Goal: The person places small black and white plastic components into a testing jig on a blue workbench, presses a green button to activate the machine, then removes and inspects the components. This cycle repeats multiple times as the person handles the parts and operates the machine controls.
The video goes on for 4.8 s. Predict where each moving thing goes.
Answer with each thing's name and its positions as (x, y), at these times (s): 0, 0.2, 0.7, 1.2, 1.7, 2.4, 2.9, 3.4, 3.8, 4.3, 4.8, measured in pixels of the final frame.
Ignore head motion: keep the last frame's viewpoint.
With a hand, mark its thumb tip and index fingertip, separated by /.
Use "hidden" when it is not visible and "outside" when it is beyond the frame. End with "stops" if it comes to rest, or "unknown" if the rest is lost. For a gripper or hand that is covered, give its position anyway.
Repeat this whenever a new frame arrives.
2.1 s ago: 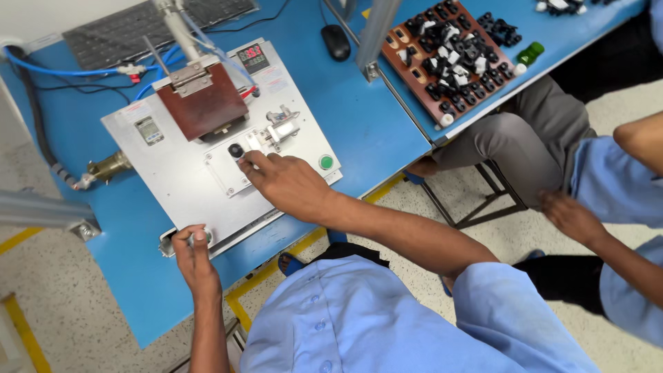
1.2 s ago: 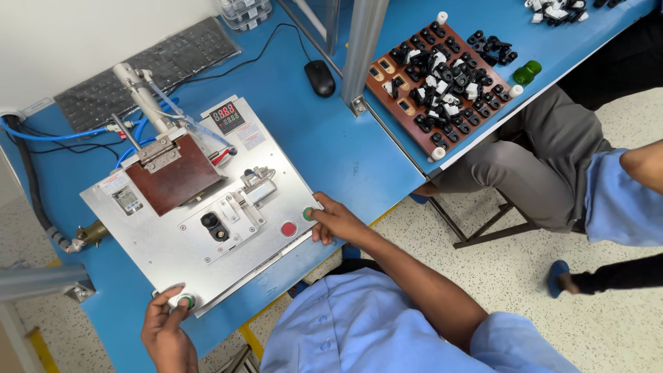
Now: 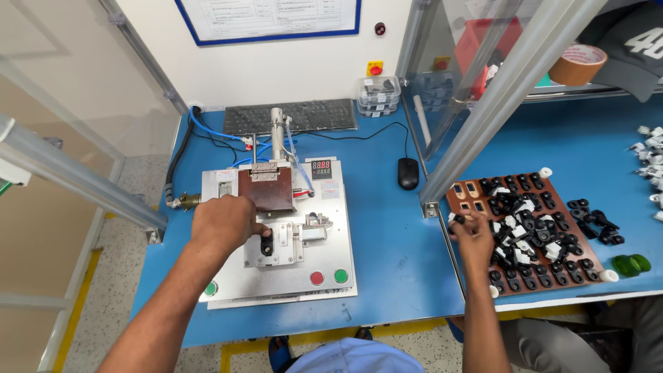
black and white plastic component: (266, 243) (264, 243) (273, 240) (264, 241) (264, 241) (264, 241) (194, 236) (199, 278) (204, 284) (204, 285) (193, 294)
black and white plastic component: (457, 219) (415, 258) (395, 284) (380, 278) (367, 271) (336, 246) (265, 238) (268, 239) (264, 241) stops
left hand: (267, 238)/(245, 229) (258, 235)/(238, 218) (265, 229)/(253, 219) (212, 294)/(197, 277) (216, 291)/(206, 271) (259, 257)/(245, 234) (190, 242)/(175, 227) (195, 296)/(183, 285) (203, 301)/(173, 290) (180, 284)/(200, 262) (218, 287)/(205, 267)
right hand: (451, 225)/(459, 213) (413, 253)/(415, 248) (386, 277)/(385, 270) (347, 274)/(353, 264) (350, 278)/(359, 262) (346, 250)/(343, 231) (270, 239)/(268, 224) (274, 236)/(286, 229) (271, 239)/(279, 234) (303, 275)/(312, 237) (346, 273)/(347, 264)

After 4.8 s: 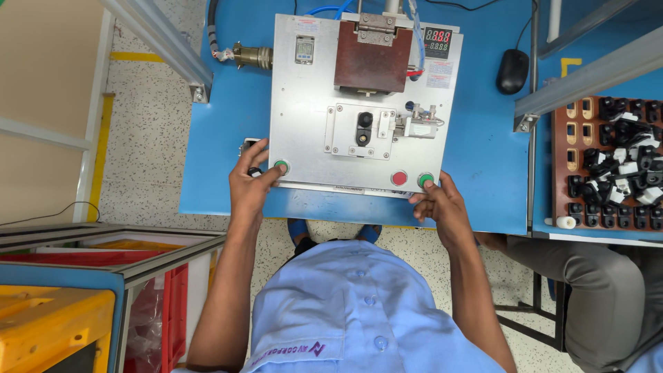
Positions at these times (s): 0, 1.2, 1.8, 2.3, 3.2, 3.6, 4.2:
black and white plastic component: (255, 171) (273, 194) (115, 230) hidden hidden hidden hidden
black and white plastic component: (364, 128) (364, 128) (361, 132) (354, 120) (363, 133) (358, 122) (339, 121)
left hand: (286, 169)/(268, 144) (283, 217)/(242, 207) (59, 282)/(67, 243) (19, 281)/outside (296, 163)/(283, 167) (281, 160)/(281, 157) (278, 163)/(278, 148)
right hand: (426, 181)/(423, 171) (425, 140)/(429, 118) (368, 124)/(360, 112) (355, 110)/(359, 91) (366, 118)/(369, 103) (385, 148)/(377, 137) (437, 177)/(429, 170)

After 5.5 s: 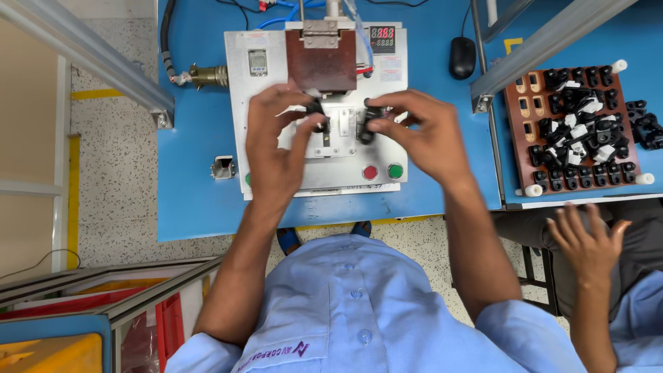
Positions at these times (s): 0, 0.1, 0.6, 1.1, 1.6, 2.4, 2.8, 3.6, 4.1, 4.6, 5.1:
black and white plastic component: (317, 115) (273, 105) (248, 151) (309, 182) (310, 180) outside hidden hidden hidden hidden hidden
black and white plastic component: (368, 123) (344, 123) (332, 130) (333, 129) (333, 128) (333, 129) (333, 129) (333, 129) (333, 129) (326, 133) (327, 133)
left hand: (318, 115)/(307, 95) (282, 120)/(258, 101) (240, 169)/(224, 150) (302, 200)/(279, 187) (297, 212)/(270, 187) outside outside (261, 180)/(246, 155) (258, 176)/(247, 155) (331, 153)/(318, 122) (323, 109)/(321, 90)
right hand: (373, 125)/(373, 104) (345, 124)/(344, 103) (332, 130)/(354, 114) (332, 130)/(354, 118) (333, 129)/(355, 120) (395, 136)/(416, 141) (420, 165)/(435, 155) (403, 172)/(398, 165) (401, 169)/(395, 166) (384, 181)/(396, 167) (383, 180)/(393, 168)

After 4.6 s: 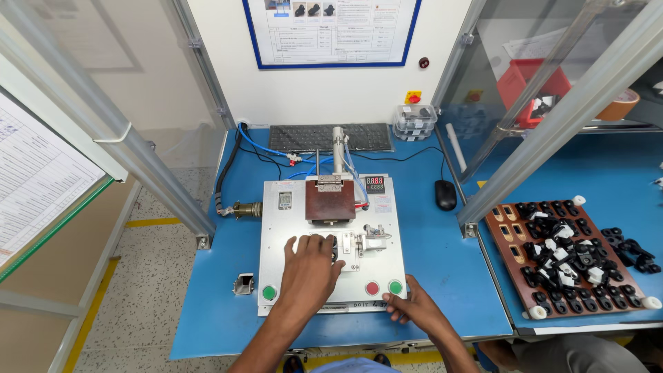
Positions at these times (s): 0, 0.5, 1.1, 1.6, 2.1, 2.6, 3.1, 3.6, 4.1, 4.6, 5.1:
black and white plastic component: (334, 250) (334, 250) (334, 250) (337, 246) (337, 246) (337, 246) (338, 246) (339, 239) (341, 233) (328, 239) (313, 247)
left hand: (337, 266)/(328, 241) (332, 231)/(331, 217) (333, 241)/(323, 226) (298, 263)/(288, 244) (276, 291)/(266, 271) (273, 277)/(259, 254) (342, 248)/(334, 232) (348, 239)/(336, 229) (342, 248)/(329, 231) (318, 248)/(316, 221) (290, 249)/(309, 223)
right hand: (385, 295)/(397, 283) (384, 294)/(394, 284) (387, 295)/(401, 285) (390, 289)/(402, 285) (402, 285)/(398, 285) (395, 282)/(396, 281) (375, 287)/(401, 288) (376, 292)/(400, 283) stops

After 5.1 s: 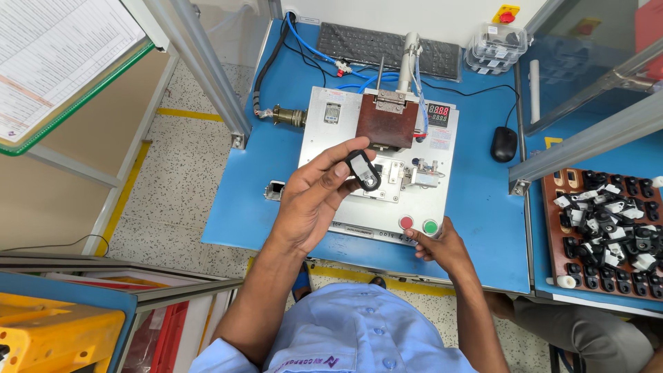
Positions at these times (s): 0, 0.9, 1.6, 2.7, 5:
black and white plastic component: (363, 170) (366, 168) (396, 173) (414, 191) hidden
left hand: (340, 166)/(363, 141) (354, 173)/(360, 142) (381, 175)/(398, 143) (396, 192)/(416, 159) unknown
right hand: (407, 232)/(427, 225) (408, 232)/(428, 225) (441, 216)/(455, 204) (398, 203)/(438, 190) (570, 199)/(579, 192)

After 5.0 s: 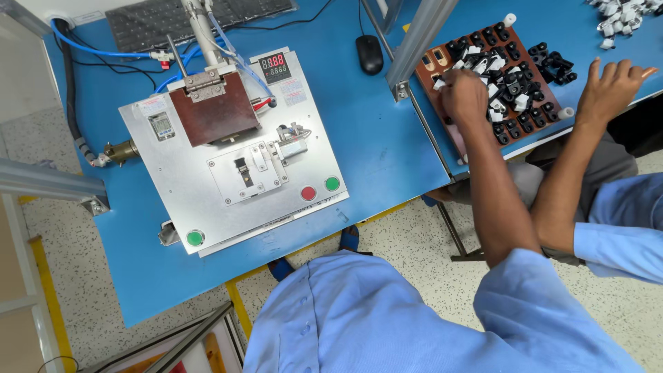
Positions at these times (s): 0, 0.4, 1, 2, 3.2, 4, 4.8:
black and white plastic component: (441, 84) (430, 80) (397, 59) (233, 179) (235, 186) (235, 186) (230, 192)
right hand: (439, 87)/(444, 76) (426, 86)/(441, 67) (410, 46)/(411, 33) (235, 176)/(244, 161) (304, 189)/(298, 164) (332, 193)/(331, 191) (319, 204)/(325, 193)

